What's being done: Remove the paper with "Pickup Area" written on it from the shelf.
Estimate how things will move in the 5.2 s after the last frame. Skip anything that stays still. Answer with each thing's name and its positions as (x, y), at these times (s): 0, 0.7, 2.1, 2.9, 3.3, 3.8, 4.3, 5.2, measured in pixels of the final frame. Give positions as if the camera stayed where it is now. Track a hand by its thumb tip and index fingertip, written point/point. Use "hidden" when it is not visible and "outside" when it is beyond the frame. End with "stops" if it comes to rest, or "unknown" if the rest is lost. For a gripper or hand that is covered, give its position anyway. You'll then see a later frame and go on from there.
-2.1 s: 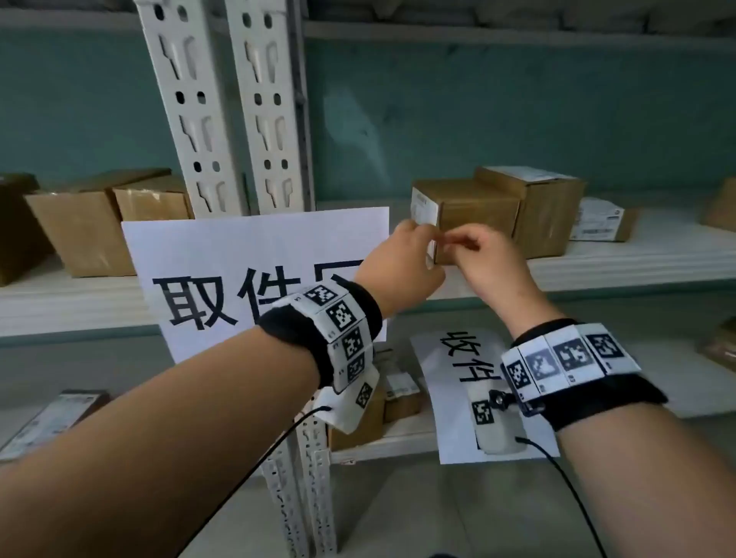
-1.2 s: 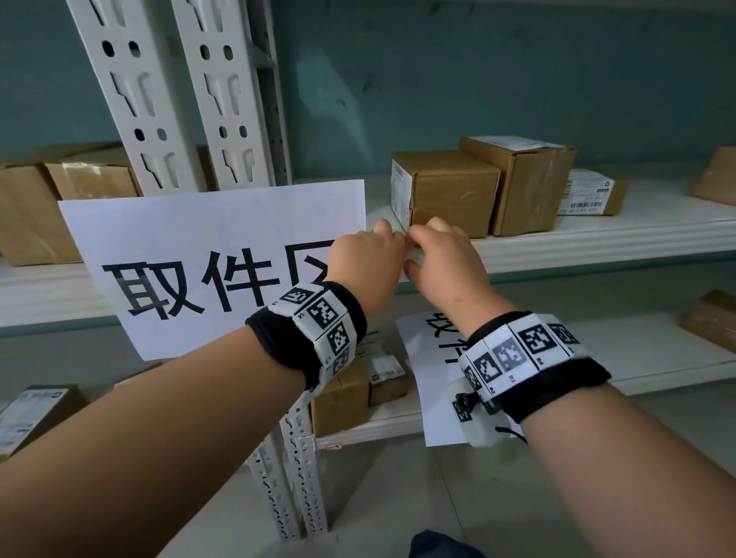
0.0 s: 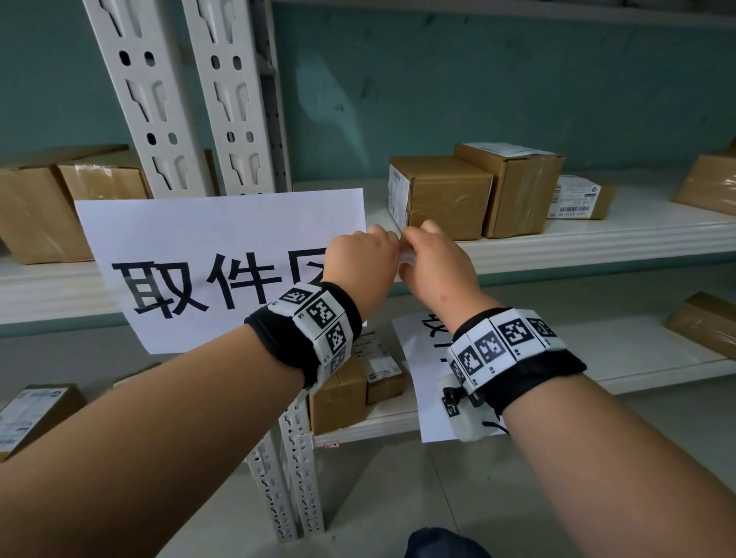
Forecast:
left hand: (370, 253)/(376, 243) (371, 250)/(376, 254) (367, 264)/(370, 259) (373, 254)/(380, 254) (371, 258)/(380, 258) (368, 259)/(377, 261) (369, 262)/(376, 266) (370, 266)/(378, 268)
right hand: (406, 260)/(400, 251) (398, 263)/(390, 248) (389, 258)/(387, 259) (397, 266)/(392, 257) (397, 263)/(394, 264) (397, 271)/(397, 275) (395, 275)/(397, 278) (395, 281)/(399, 287)

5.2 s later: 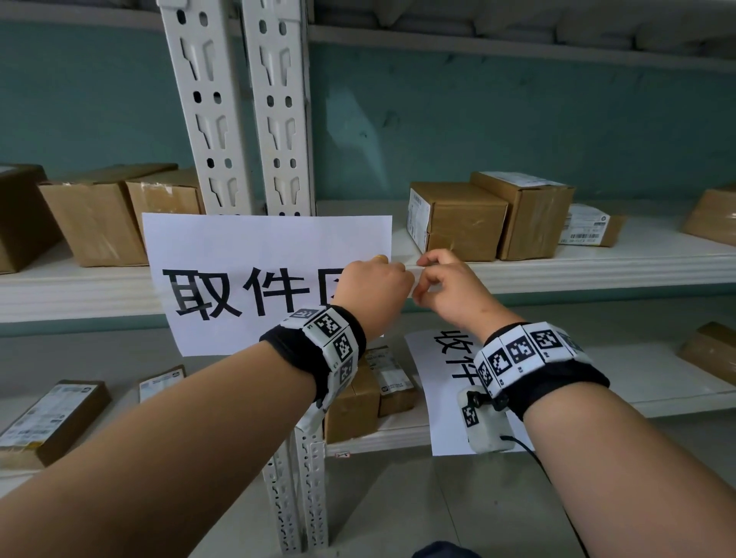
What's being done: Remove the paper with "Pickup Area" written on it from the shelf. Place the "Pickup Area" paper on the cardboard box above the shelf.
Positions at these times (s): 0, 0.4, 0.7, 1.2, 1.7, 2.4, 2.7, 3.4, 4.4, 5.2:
white paper sign reading 取件区 (Pickup Area): (270, 288) (270, 288) (268, 292) (257, 302) (254, 328) (249, 334) (246, 334) (216, 340) (246, 325) (245, 328)
left hand: (392, 282)/(399, 284) (392, 283)/(400, 285) (399, 289)/(408, 289) (390, 299)/(412, 287) (383, 340)/(411, 323) (361, 379)/(393, 360) (376, 360)/(413, 336) (167, 318)/(176, 321) (148, 296)/(157, 277) (124, 288)/(131, 292)
right hand: (414, 297)/(418, 302) (411, 299)/(417, 304) (420, 299)/(421, 302) (412, 269)/(410, 270) (365, 301)/(392, 325) (370, 322)/(376, 330) (371, 324)/(375, 322) (322, 306)/(314, 303) (340, 288)/(335, 291) (339, 289)/(332, 288)

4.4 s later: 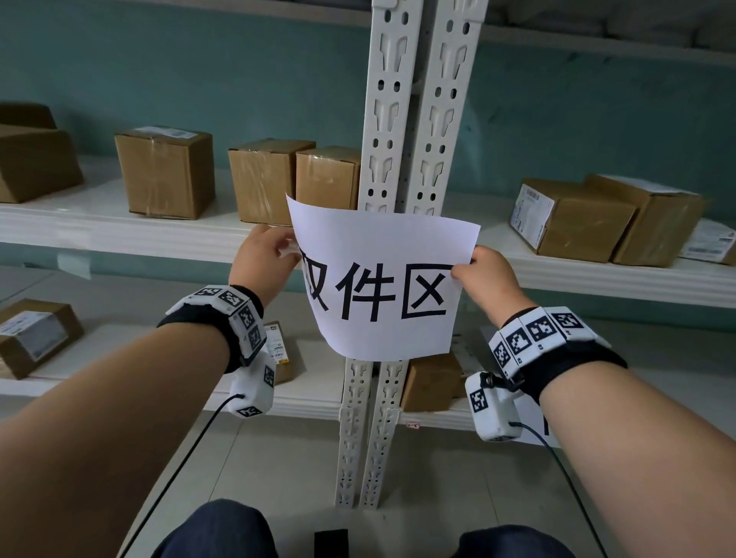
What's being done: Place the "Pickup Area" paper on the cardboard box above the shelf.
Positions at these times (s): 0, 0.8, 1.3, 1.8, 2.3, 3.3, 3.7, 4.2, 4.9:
white paper sign reading 取件区 (Pickup Area): (373, 288) (372, 290) (368, 300) (371, 303) (371, 300) (375, 293) (375, 293) (380, 291) (390, 284)
left hand: (294, 252)/(300, 237) (278, 242)/(280, 246) (277, 252)/(281, 242) (279, 249)/(285, 245) (275, 246)/(287, 249) (277, 252)/(286, 241) (272, 253)/(288, 247) (271, 248)/(279, 248) (269, 253)/(278, 250)
right hand: (459, 267)/(452, 269) (458, 268)/(448, 266) (447, 272)/(438, 271) (447, 273)/(440, 275) (455, 269)/(445, 271) (468, 273)/(459, 275) (470, 274)/(460, 275) (474, 279)/(464, 280) (488, 281)/(478, 281)

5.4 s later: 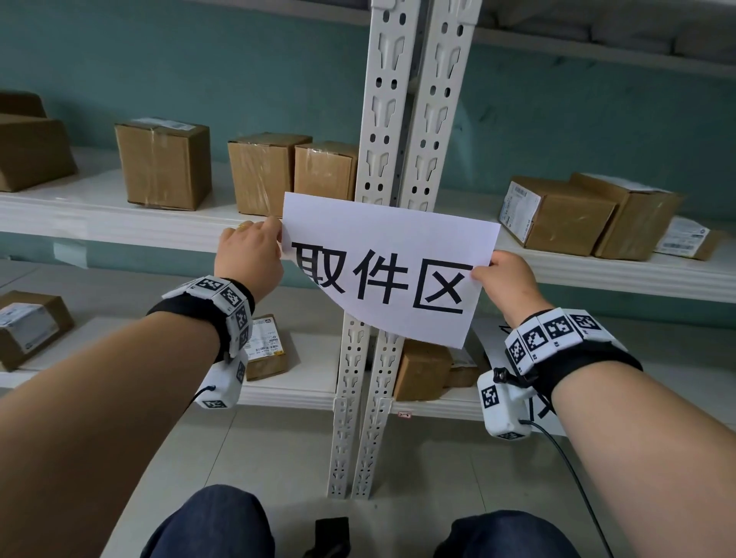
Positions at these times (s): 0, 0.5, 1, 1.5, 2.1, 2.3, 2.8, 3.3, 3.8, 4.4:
white paper sign reading 取件区 (Pickup Area): (385, 274) (381, 274) (361, 279) (327, 321) (342, 358) (346, 362) (367, 355) (401, 320) (526, 265) (601, 234)
left hand: (264, 247)/(273, 244) (258, 253)/(265, 248) (234, 254)/(241, 255) (200, 308)/(201, 314) (232, 354)/(215, 354) (233, 355)/(215, 353) (229, 358)/(213, 362) (293, 347)/(254, 404) (492, 340)/(464, 370) (581, 298)/(579, 318)
right hand: (482, 270)/(473, 274) (479, 272)/(472, 274) (465, 268)/(456, 270) (430, 306)/(421, 301) (451, 346)/(448, 341) (459, 348)/(455, 345) (481, 338)/(471, 338) (526, 338)/(511, 333) (645, 339)/(648, 337) (693, 310)/(697, 317)

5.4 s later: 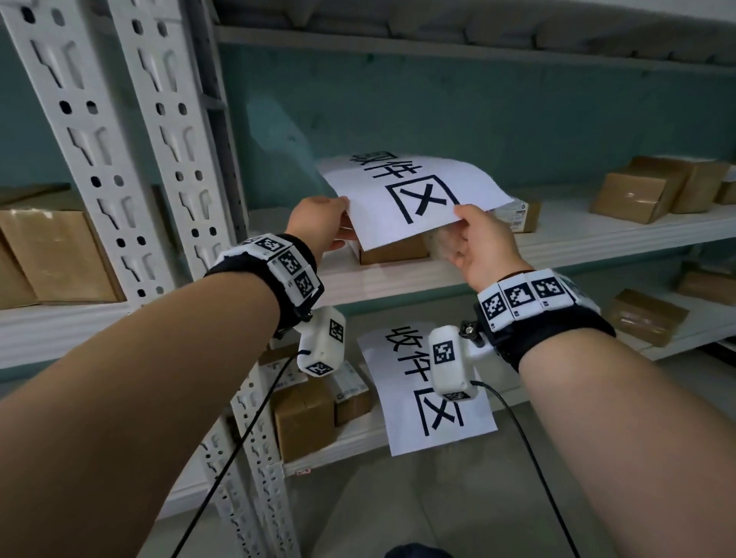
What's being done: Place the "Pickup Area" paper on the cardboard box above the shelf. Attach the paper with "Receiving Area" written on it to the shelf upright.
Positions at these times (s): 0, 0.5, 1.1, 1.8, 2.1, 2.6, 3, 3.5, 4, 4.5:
white paper sign reading 收件区 (Receiving Area): (421, 374) (421, 374) (421, 374) (421, 374) (421, 374) (422, 378) (422, 376) (430, 371) (423, 379) (326, 371)
left hand: (343, 198)/(351, 211) (332, 190)/(344, 217) (306, 255)/(316, 279) (360, 355)/(360, 363) (361, 358)/(359, 369) (380, 365)/(377, 371) (372, 361)/(370, 365) (365, 373)/(359, 378) (329, 380)/(327, 384) (149, 290)/(164, 296)
right hand: (452, 211)/(449, 211) (454, 196)/(439, 210) (485, 246)/(454, 258) (468, 333)/(460, 335) (450, 349)/(453, 357) (455, 361)/(462, 370) (467, 361)/(471, 366) (487, 341)/(489, 354) (486, 332)/(495, 335) (396, 310)/(390, 311)

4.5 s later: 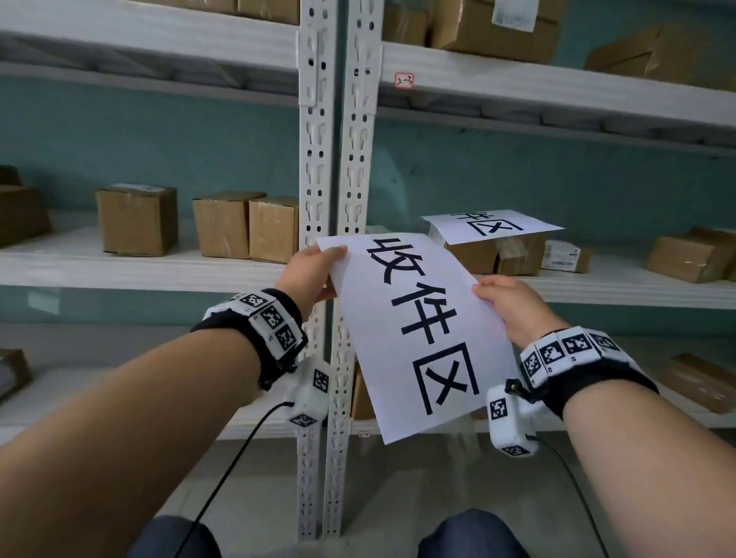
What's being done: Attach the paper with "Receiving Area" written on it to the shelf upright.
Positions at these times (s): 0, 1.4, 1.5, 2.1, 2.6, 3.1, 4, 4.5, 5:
white paper sign reading 收件区 (Receiving Area): (422, 321) (324, 279) (329, 268) (325, 261) (349, 260) (352, 268) (339, 273) stops
left hand: (345, 249)/(348, 255) (261, 214)/(262, 215) (258, 210)/(260, 209) (255, 213)/(258, 214) (300, 205)/(309, 212) (292, 218)/(295, 224) (253, 264)/(243, 255) (240, 269)/(247, 268) (243, 272)/(244, 272)
right hand: (473, 290)/(469, 289) (400, 272)/(397, 281) (412, 265)/(407, 273) (401, 297)/(402, 300) (398, 316)/(392, 313) (401, 317)/(396, 318) (424, 289)/(421, 293) (433, 279)/(428, 280) (431, 279)/(431, 280)

